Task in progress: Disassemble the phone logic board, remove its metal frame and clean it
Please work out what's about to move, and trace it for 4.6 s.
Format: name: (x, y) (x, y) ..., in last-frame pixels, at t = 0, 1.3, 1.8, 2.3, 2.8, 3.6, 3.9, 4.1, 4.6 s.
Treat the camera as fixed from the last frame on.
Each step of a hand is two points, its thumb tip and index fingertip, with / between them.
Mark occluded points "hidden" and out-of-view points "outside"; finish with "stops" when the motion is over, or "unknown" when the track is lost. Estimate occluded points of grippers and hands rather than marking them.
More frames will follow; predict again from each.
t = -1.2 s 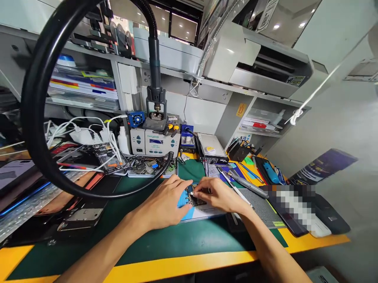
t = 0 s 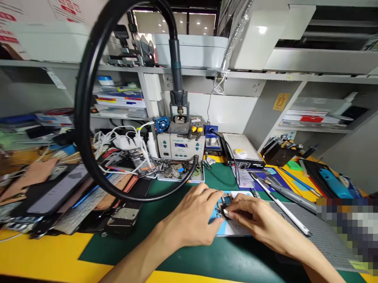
right hand: (229, 212)/(225, 218) (224, 220)/(221, 218) (235, 221)/(228, 220) (235, 219)/(228, 217) (236, 221)/(228, 220) (230, 217)/(228, 221) stops

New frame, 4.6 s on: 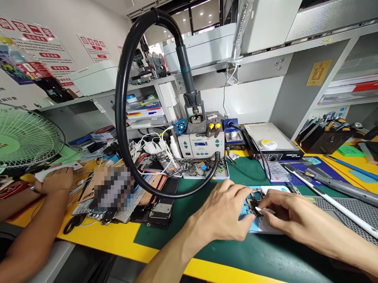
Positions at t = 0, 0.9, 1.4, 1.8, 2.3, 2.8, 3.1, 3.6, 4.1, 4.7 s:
small white cleaning wipe: (260, 210) (260, 210) (260, 209) (263, 203) (259, 209) (256, 202) (256, 201) (255, 202) (252, 205) (253, 208)
right hand: (261, 212)/(260, 217) (261, 212)/(259, 215) (264, 209)/(261, 214) (271, 207)/(265, 209) (275, 214)/(264, 215) (265, 203)/(261, 207) (261, 204)/(258, 207) (258, 206)/(254, 206) (255, 210)/(251, 210) (255, 210)/(253, 213)

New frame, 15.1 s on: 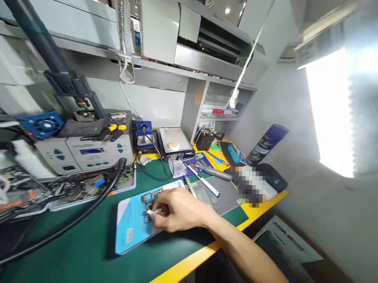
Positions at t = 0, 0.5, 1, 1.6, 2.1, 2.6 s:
right hand: (154, 221)/(155, 218) (157, 219)/(156, 216) (152, 217)/(155, 221) (146, 218)/(154, 223) (144, 219)/(156, 221) unknown

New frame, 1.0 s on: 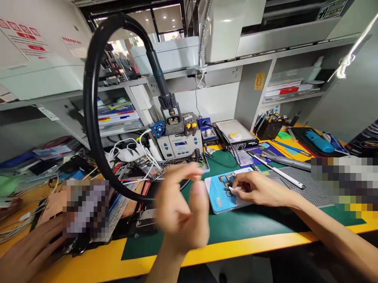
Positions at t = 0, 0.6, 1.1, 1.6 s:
left hand: (214, 185)/(209, 170) (226, 200)/(223, 181) (229, 195)/(226, 179) (229, 195)/(225, 180)

